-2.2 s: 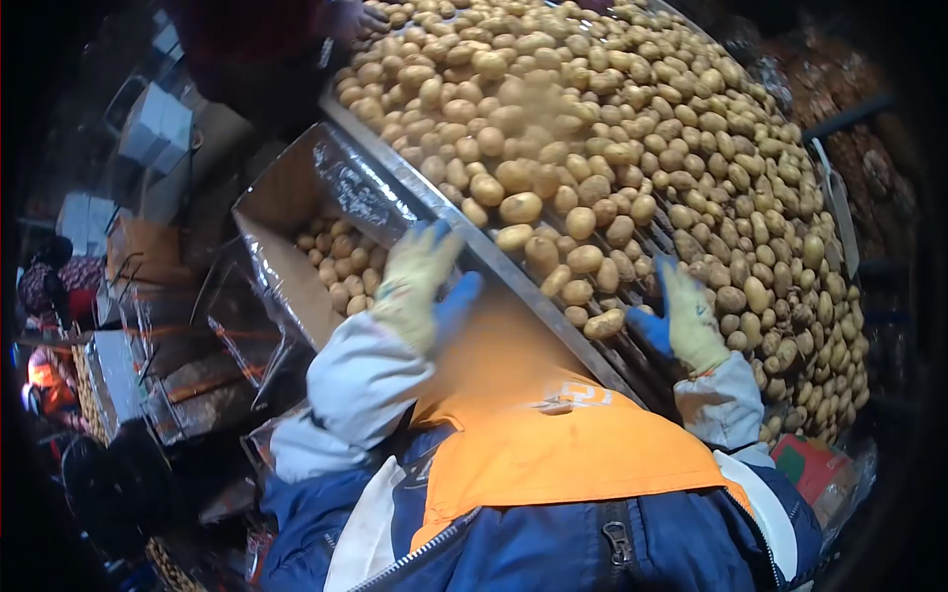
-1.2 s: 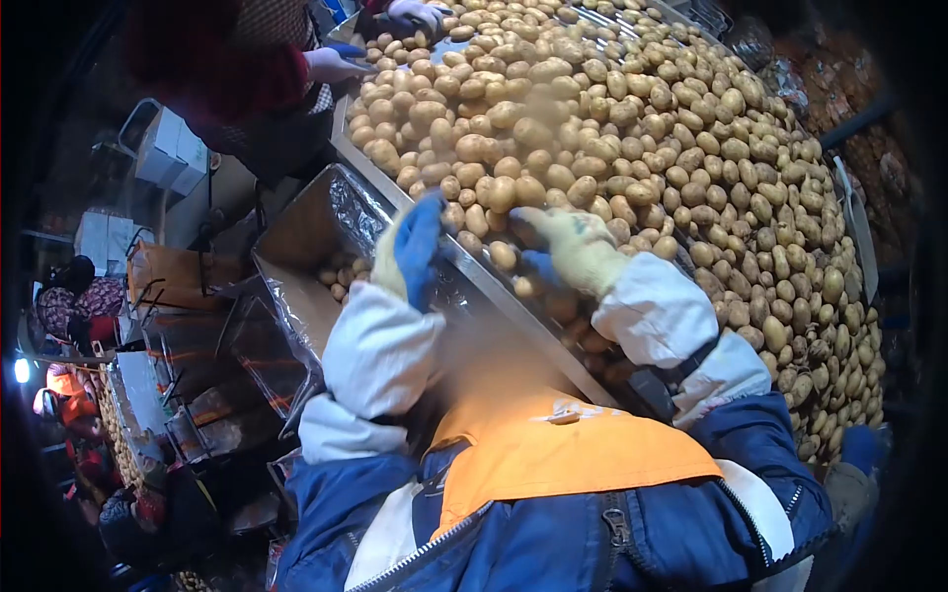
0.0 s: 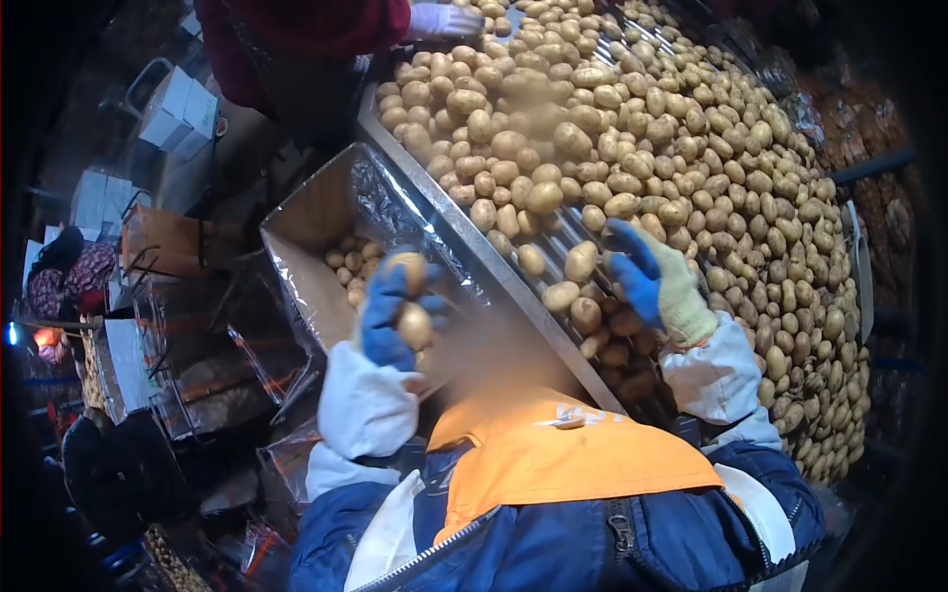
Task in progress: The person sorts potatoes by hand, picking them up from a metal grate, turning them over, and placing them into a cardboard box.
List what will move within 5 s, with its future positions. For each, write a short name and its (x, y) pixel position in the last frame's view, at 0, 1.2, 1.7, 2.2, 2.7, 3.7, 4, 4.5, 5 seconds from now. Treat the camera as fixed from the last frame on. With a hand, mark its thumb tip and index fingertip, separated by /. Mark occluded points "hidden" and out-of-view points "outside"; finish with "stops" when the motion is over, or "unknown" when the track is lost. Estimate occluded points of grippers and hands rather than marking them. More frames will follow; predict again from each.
handful of small potatoes: hidden hidden hidden (622, 322) (568, 304) (580, 309) (596, 308) (589, 298) (582, 287)
left hand: (398, 272)/(409, 257) (577, 237)/(604, 213) (594, 272)/(598, 248) (638, 279)/(653, 303) (590, 255)/(601, 284) (593, 269)/(611, 297) (602, 273)/(624, 288) (536, 266)/(557, 249) (578, 265)/(600, 264)
right hand: (614, 259)/(611, 226) (658, 322)/(657, 283) (710, 327)/(706, 325) (667, 359)/(670, 330) (652, 388)/(641, 369) (664, 359)/(652, 345) (657, 294)/(654, 276) (643, 282)/(639, 274) (633, 277)/(633, 261)

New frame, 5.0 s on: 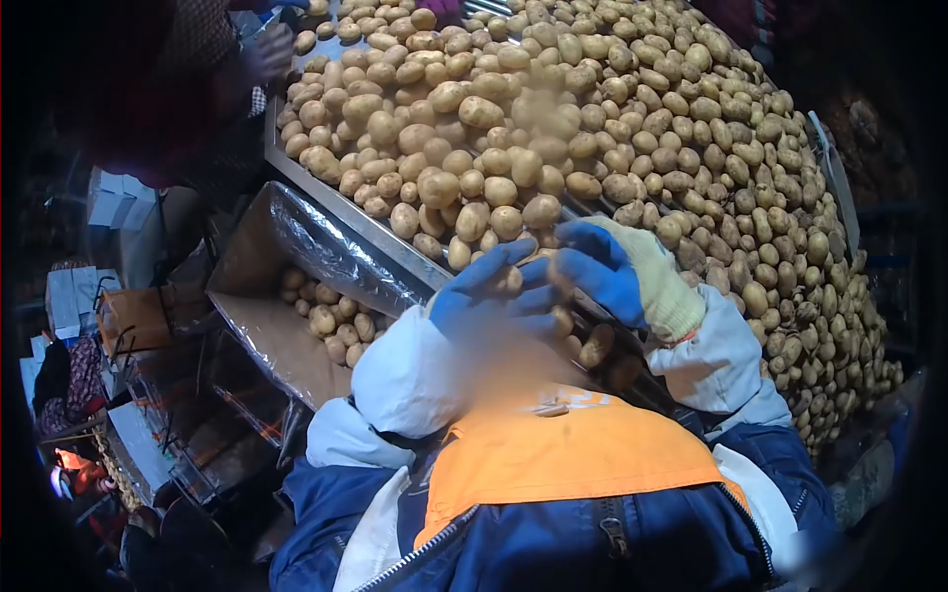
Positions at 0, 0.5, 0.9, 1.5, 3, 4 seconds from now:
handful of small potatoes: (515, 278) (406, 304) (403, 317) (442, 282) (404, 331) hidden
left hand: (502, 258)/(533, 246) (374, 265)/(398, 241) (390, 262)/(424, 274) (420, 247)/(460, 250) (367, 300)/(414, 294) (417, 245)/(397, 200)
right hand: (565, 259)/(566, 237) (596, 287)/(586, 263) (520, 265)/(485, 246) (511, 257)/(493, 246) (450, 266)/(430, 221) (555, 330)/(548, 274)

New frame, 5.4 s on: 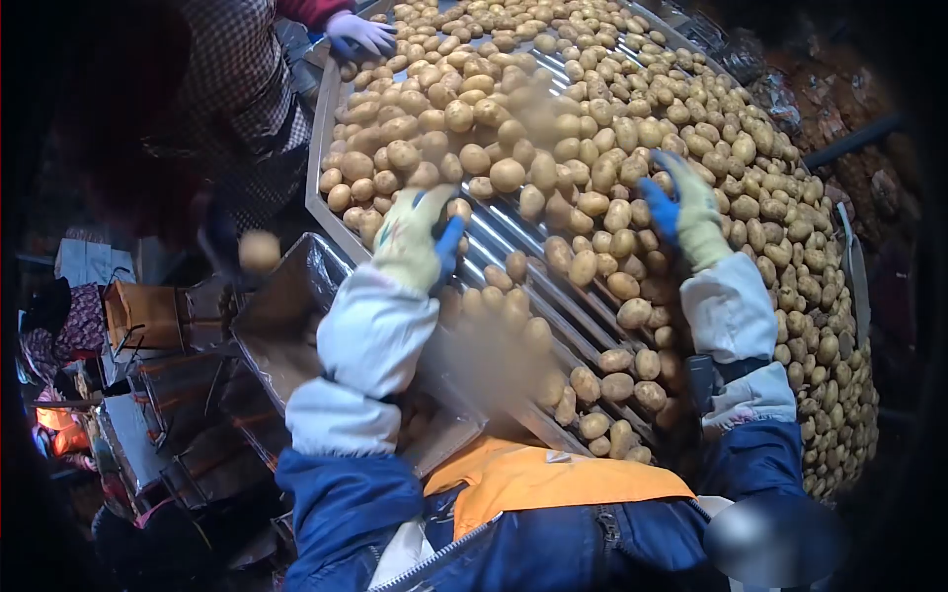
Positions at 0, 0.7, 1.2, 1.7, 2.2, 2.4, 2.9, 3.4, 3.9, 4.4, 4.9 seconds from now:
left hand: (457, 221)/(452, 192) (474, 312)/(504, 314) (330, 390)/(347, 379) (418, 359)/(385, 328) (434, 171)/(418, 150) (435, 163)/(416, 145) (293, 368)/(323, 367) (467, 305)/(422, 275) (293, 417)/(256, 410) (305, 416)/(300, 408) (305, 413)/(299, 410)
right hand: (644, 183)/(655, 148) (494, 188)/(501, 190) (498, 205)/(515, 176) (569, 308)/(583, 266) (583, 338)/(598, 282) (582, 336)/(597, 278) (585, 334)/(593, 280) (612, 314)/(596, 275) (505, 331)/(482, 303) (343, 369)/(343, 362) (393, 416)/(386, 412)

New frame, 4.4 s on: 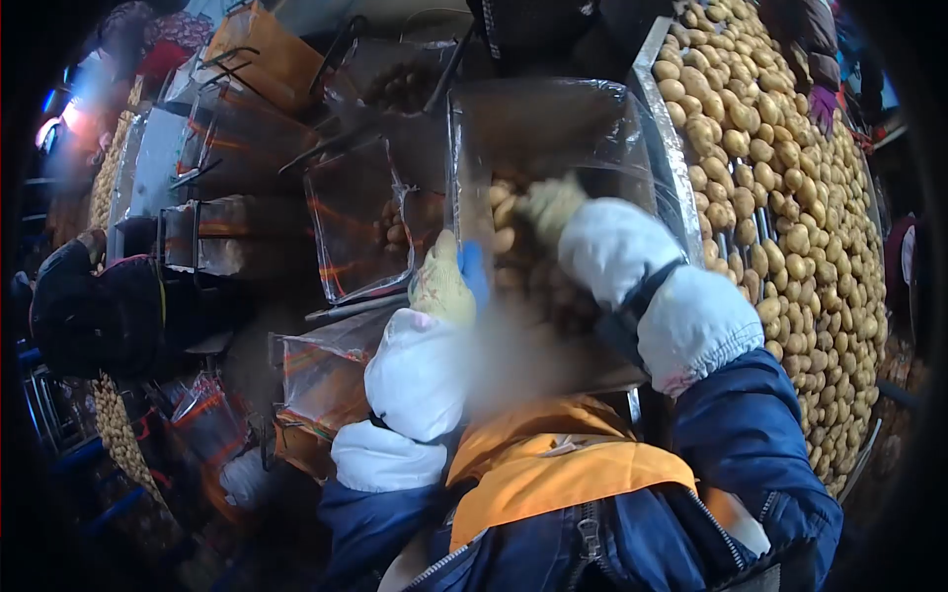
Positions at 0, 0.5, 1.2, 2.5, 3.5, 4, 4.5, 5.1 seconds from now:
left hand: (467, 250)/(456, 236) (470, 247)/(451, 238) (465, 244)/(452, 248) (410, 262)/(405, 256) (555, 248)/(541, 259) (398, 187)/(401, 191) (669, 315)/(669, 274) (541, 235)/(530, 232)
right hand: (515, 230)/(517, 223) (511, 309)/(501, 300) (556, 271)/(539, 260) (749, 378)/(750, 351) (750, 416)/(761, 394) (749, 416)/(760, 395) (746, 418)/(759, 397) (733, 436)/(755, 412)

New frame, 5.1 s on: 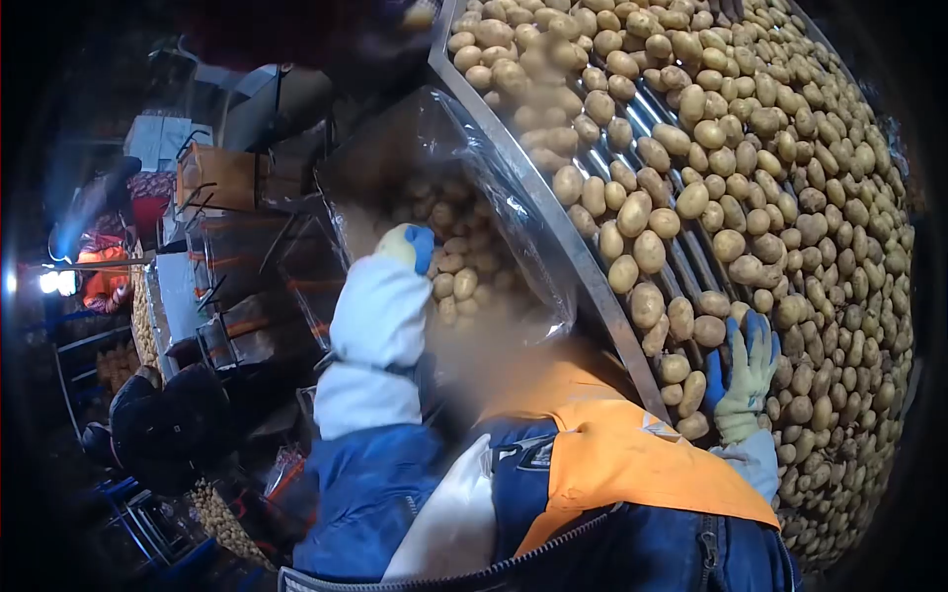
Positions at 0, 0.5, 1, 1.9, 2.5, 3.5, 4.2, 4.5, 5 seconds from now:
round yellow potato: hidden hidden hidden hidden hidden hidden (405, 252) (432, 246) (411, 282)
left hand: (433, 239)/(428, 240) (458, 234)/(460, 235) (463, 248)/(461, 249) (657, 344)/(679, 317) (668, 313)/(670, 285) (397, 321)/(397, 316) stops
right hand: (719, 357)/(732, 322) (721, 353)/(732, 322) (720, 352)/(734, 318) (722, 357)/(733, 325) (724, 335)/(728, 287) (458, 304)/(451, 295) (438, 231)/(443, 227) (458, 265)/(455, 256) (430, 302)/(410, 270)

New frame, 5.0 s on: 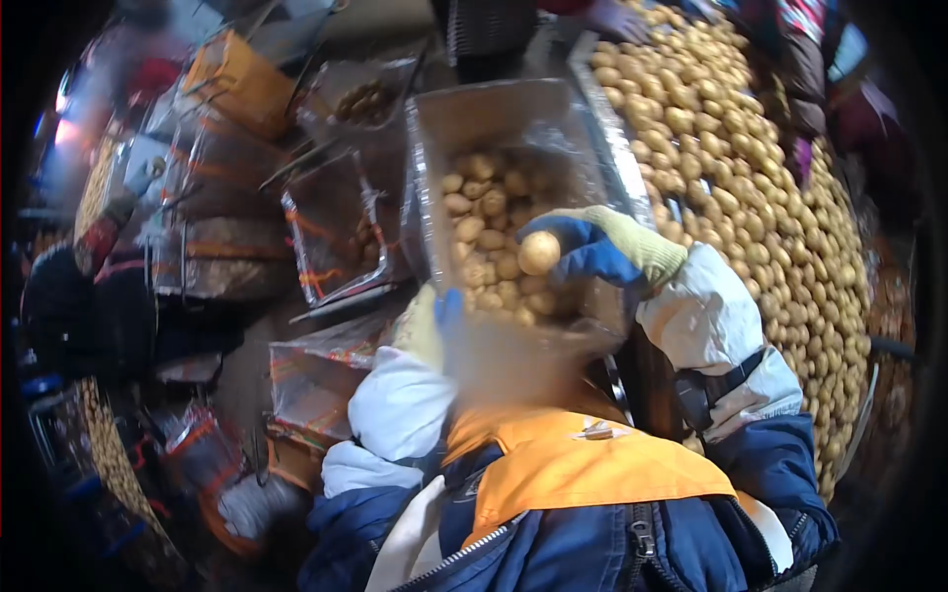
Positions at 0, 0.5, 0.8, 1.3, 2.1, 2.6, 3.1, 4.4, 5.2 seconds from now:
large brownish potato: hidden hidden hidden hidden hidden hidden (773, 324) (776, 349) hidden
left hand: (450, 298)/(440, 290) (622, 334)/(611, 289) (713, 360)/(733, 327) (697, 200)/(713, 173) (731, 317)/(739, 288) (711, 243)/(724, 201) (715, 358)/(731, 335) (740, 320)/(752, 303) (699, 376)/(731, 357)
right hand: (554, 278)/(526, 240) (713, 418)/(748, 375) (715, 387)/(733, 349) (733, 251)/(738, 221) (774, 292)/(773, 273) (771, 240)/(775, 218) (730, 410)/(751, 380) (778, 338)/(781, 318) (788, 382)/(806, 376)

